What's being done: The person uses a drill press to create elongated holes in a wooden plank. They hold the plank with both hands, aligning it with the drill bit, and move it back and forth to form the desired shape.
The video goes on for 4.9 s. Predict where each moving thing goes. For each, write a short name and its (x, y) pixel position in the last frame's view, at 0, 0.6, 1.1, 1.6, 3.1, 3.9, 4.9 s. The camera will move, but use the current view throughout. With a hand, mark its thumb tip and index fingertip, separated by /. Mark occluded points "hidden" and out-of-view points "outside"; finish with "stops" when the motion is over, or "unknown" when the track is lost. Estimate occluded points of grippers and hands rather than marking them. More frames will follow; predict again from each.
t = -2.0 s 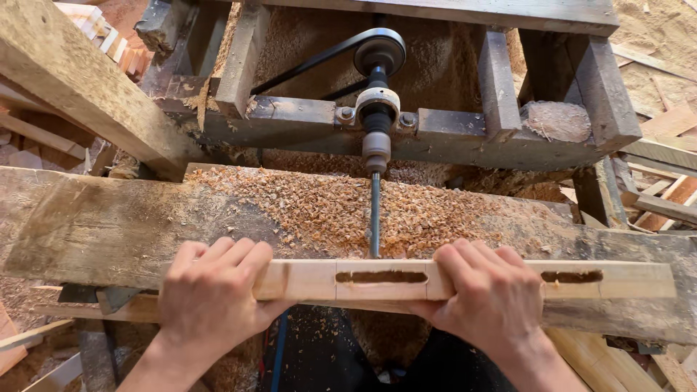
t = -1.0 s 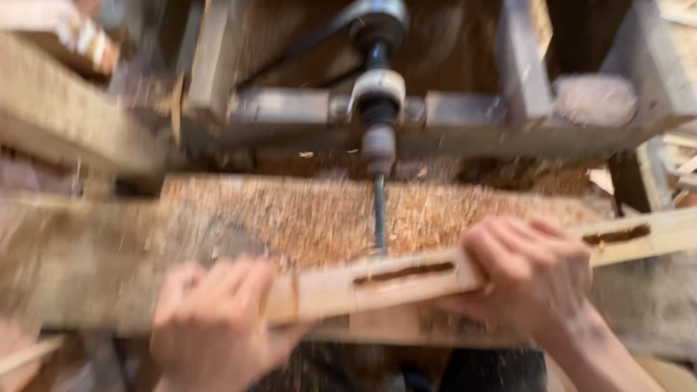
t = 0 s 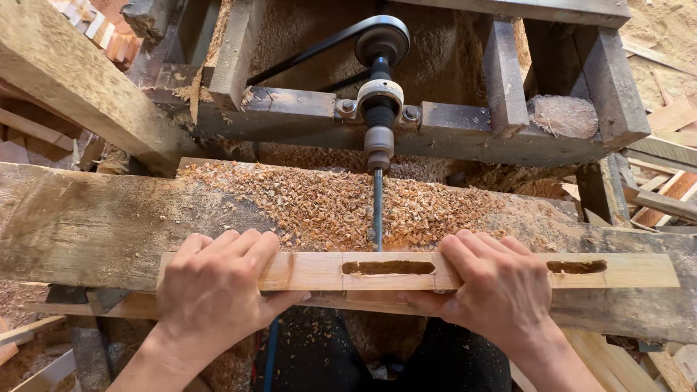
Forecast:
pale wooden plank with slots: (423, 271) (429, 261) (416, 291) (416, 272) (416, 275) (415, 269) (413, 264)
left hand: (303, 298)/(271, 258) (318, 270)/(275, 237) (275, 294)/(258, 280) (305, 291)/(268, 256) (299, 293)/(265, 252) (299, 283)/(260, 255) (303, 257)/(261, 227)
right hand: (405, 294)/(451, 265) (405, 281)/(456, 259) (412, 288)/(446, 273) (396, 288)/(445, 261) (394, 296)/(442, 265) (391, 286)/(442, 256) (383, 277)/(440, 267)

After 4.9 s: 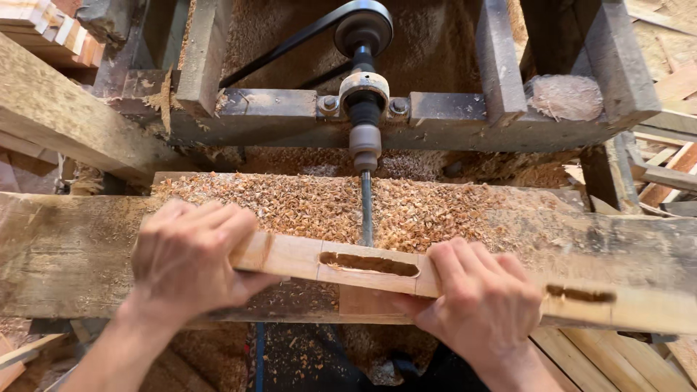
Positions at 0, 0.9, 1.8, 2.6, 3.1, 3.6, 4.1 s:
pale wooden plank with slots: (407, 272) (405, 309) (393, 285) (396, 271) (396, 269) (395, 257) (393, 296)
left hand: (291, 271)/(243, 242) (263, 310)/(242, 288) (272, 314)/(224, 290) (275, 293)/(230, 274) (283, 273)/(236, 242) (278, 275)/(233, 249) (247, 295)/(238, 272)
right hand: (375, 290)/(437, 274) (404, 314)/(441, 290) (377, 307)/(436, 278) (382, 291)/(435, 257) (369, 287)/(431, 264) (370, 284)/(433, 251) (402, 301)/(430, 278)

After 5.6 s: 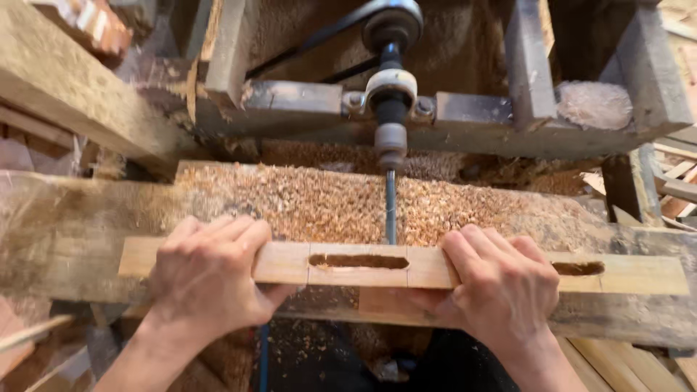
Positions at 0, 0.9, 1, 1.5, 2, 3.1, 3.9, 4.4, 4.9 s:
pale wooden plank with slots: (401, 266) (404, 292) (405, 287) (408, 280) (408, 275) (413, 258) (411, 307) (417, 278) (414, 261)
left hand: (312, 277)/(263, 253) (298, 307)/(260, 287) (305, 307)/(265, 282) (311, 308)/(268, 281) (316, 313)/(266, 300) (323, 302)/(271, 303) (296, 284)/(279, 266) (320, 299)/(286, 263) (328, 278)/(283, 249)
right hand: (394, 281)/(454, 256) (411, 299)/(461, 281) (410, 299)/(462, 278) (409, 299)/(460, 266) (414, 302)/(456, 252) (411, 282)/(454, 237) (431, 318)/(467, 297) (415, 299)/(468, 264) (411, 283)/(469, 251)

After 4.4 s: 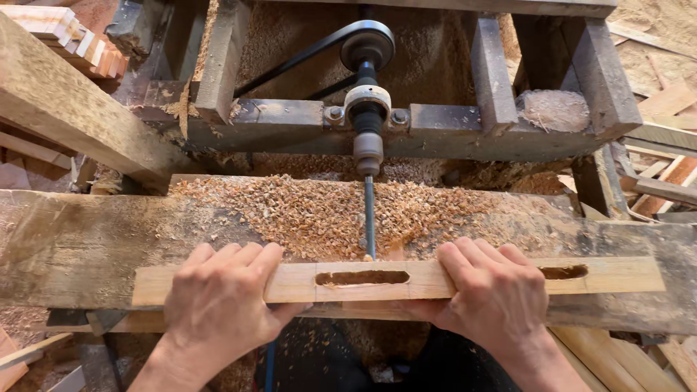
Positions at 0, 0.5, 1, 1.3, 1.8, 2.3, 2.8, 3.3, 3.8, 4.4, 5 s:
pale wooden plank with slots: (399, 280) (395, 264) (399, 282) (401, 275) (392, 309) (392, 276) (400, 273) (392, 279) (395, 274) (383, 261) (437, 244)
left hand: (307, 304)/(274, 270) (314, 284)/(271, 257) (312, 280)/(278, 253) (314, 269)/(280, 243) (291, 284)/(269, 265) (303, 275)/(264, 244) (313, 262)/(282, 233) (306, 264)/(267, 238) (308, 256)/(279, 228) (307, 283)/(256, 265) (359, 289)/(305, 272)
right hand: (398, 301)/(446, 265) (393, 285)/(446, 253) (395, 311)/(448, 280) (396, 298)/(453, 275) (417, 314)/(448, 301) (387, 302)/(440, 272) (391, 298)/(451, 277) (390, 290)/(442, 273) (389, 295)/(449, 282) (385, 280)/(433, 250) (437, 264)/(480, 229)

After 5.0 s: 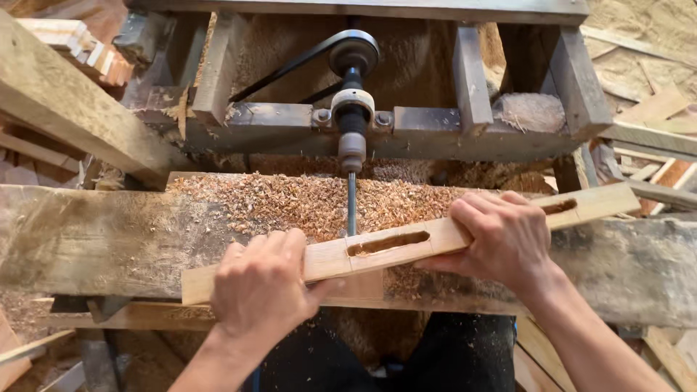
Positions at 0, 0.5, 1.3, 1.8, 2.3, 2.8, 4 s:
pale wooden plank with slots: (418, 242) (414, 274) (404, 276) (399, 272) (362, 258) (384, 269) (372, 262)
left hand: (343, 284)/(293, 267) (315, 274)/(277, 242) (306, 259)/(278, 227) (301, 253)/(275, 218) (284, 250)/(252, 221) (285, 250)/(255, 219) (286, 285)/(242, 270)
right hand: (420, 261)/(461, 228) (403, 294)/(460, 278) (406, 305)/(446, 270) (390, 297)/(439, 276) (374, 304)/(403, 254) (378, 297)/(426, 272) (381, 277)/(411, 237)

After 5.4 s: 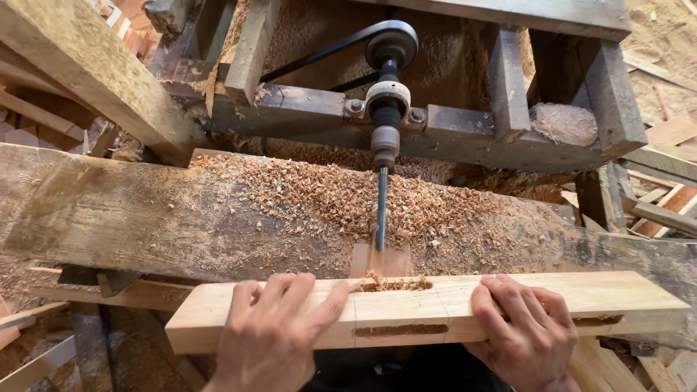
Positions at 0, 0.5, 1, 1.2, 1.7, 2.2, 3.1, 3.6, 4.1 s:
pale wooden plank with slots: (429, 309) (428, 310) (425, 296) (442, 270) (429, 242) (426, 256) (444, 256) (408, 244) (395, 252)
left hand: (303, 314)/(341, 286) (298, 321)/(338, 285) (314, 303)/(304, 275) (330, 285)/(285, 251) (328, 273)/(273, 251) (319, 271)/(268, 262) (339, 257)/(292, 230) (312, 286)/(261, 273) (280, 281)/(234, 264)
right hand: (447, 323)/(478, 295) (447, 329)/(475, 296) (438, 305)/(475, 286) (435, 294)/(485, 267) (426, 266)/(465, 234) (423, 268)/(461, 235) (438, 279)/(489, 266) (415, 281)/(455, 239) (398, 275)/(439, 234)

